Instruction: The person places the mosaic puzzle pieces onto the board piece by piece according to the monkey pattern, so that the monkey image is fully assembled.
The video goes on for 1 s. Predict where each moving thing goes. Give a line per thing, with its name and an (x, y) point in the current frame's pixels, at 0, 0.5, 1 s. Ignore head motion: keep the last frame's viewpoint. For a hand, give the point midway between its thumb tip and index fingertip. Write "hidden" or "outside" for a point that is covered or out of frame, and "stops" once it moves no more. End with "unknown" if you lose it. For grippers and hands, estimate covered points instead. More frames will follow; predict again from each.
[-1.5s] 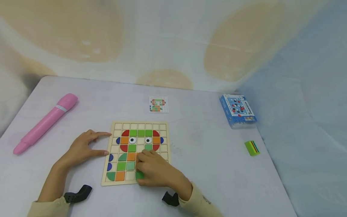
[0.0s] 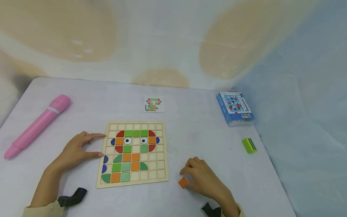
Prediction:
orange square tile: (183, 183) (180, 183) (153, 176)
right hand: (183, 180) (182, 184) (156, 176)

